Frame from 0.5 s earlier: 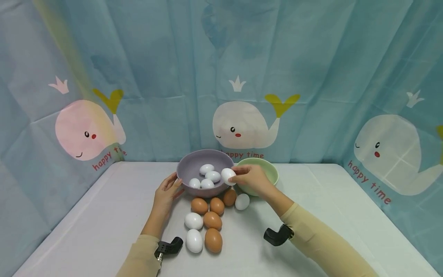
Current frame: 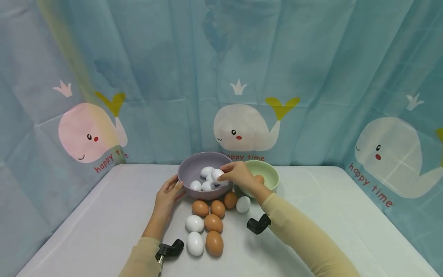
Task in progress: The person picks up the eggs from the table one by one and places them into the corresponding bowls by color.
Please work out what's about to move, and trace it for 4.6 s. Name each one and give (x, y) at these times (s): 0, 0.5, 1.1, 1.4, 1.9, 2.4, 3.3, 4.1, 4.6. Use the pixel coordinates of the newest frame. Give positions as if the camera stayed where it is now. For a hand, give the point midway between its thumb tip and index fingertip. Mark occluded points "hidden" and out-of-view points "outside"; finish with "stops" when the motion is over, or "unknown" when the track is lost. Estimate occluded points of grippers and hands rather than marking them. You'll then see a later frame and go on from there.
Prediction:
white egg: (219, 177) (214, 179) (212, 178) (209, 182) stops
right hand: (213, 176) (208, 179) (207, 179) (204, 182) (205, 183) (204, 183) (215, 190) (217, 224) (215, 235)

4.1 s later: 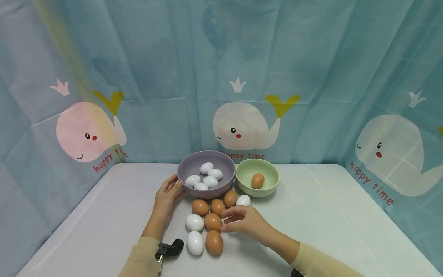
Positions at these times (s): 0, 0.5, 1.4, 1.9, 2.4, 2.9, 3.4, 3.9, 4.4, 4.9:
brown egg: (214, 242) (214, 242) (213, 243) (212, 244) (218, 237) (233, 208) (243, 184) (246, 175) stops
right hand: (217, 223) (215, 235) (209, 243) (207, 246) (213, 239) (229, 208) (240, 184) (243, 175) stops

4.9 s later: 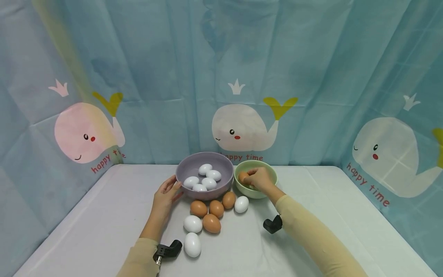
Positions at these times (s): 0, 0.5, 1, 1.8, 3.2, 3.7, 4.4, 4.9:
right hand: (241, 179) (241, 182) (241, 179) (244, 196) (239, 208) (238, 206) (238, 206) (236, 203)

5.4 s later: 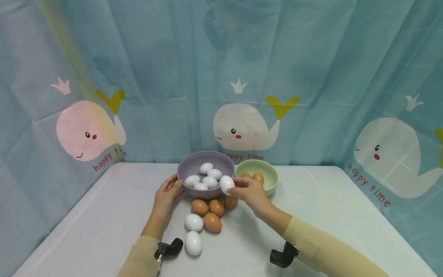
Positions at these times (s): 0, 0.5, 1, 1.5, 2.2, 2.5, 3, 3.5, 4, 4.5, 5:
white egg: (227, 185) (214, 175) (206, 168) (202, 168) (202, 172) (203, 174) (203, 178) stops
right hand: (224, 185) (210, 175) (203, 168) (198, 169) (197, 173) (198, 175) (199, 179) (199, 167) (222, 180) (230, 196) (229, 202)

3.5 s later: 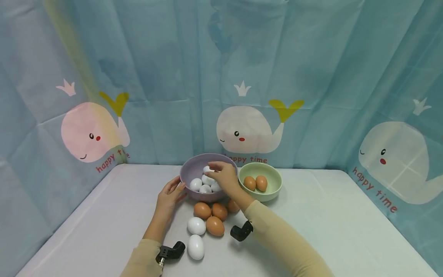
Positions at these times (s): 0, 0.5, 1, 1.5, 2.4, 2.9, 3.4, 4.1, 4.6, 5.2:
brown egg: (233, 206) (233, 206) (233, 206) (234, 204) (233, 204) (235, 205) (243, 188) (252, 171) (254, 169) (254, 173)
right hand: (202, 169) (225, 183) (233, 199) (232, 205) (229, 203) (230, 205) (239, 187) (248, 169) (250, 167) (250, 172)

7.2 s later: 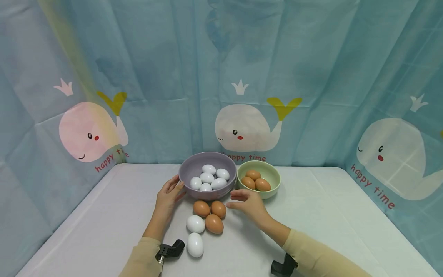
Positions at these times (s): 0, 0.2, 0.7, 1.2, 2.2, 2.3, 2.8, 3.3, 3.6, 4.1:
brown egg: (218, 209) (218, 209) (218, 209) (218, 209) (225, 207) (227, 205) (239, 194) (249, 185) (255, 179) (262, 174)
right hand: (224, 200) (222, 203) (218, 208) (214, 211) (220, 207) (223, 206) (236, 192) (247, 183) (252, 178) (259, 173)

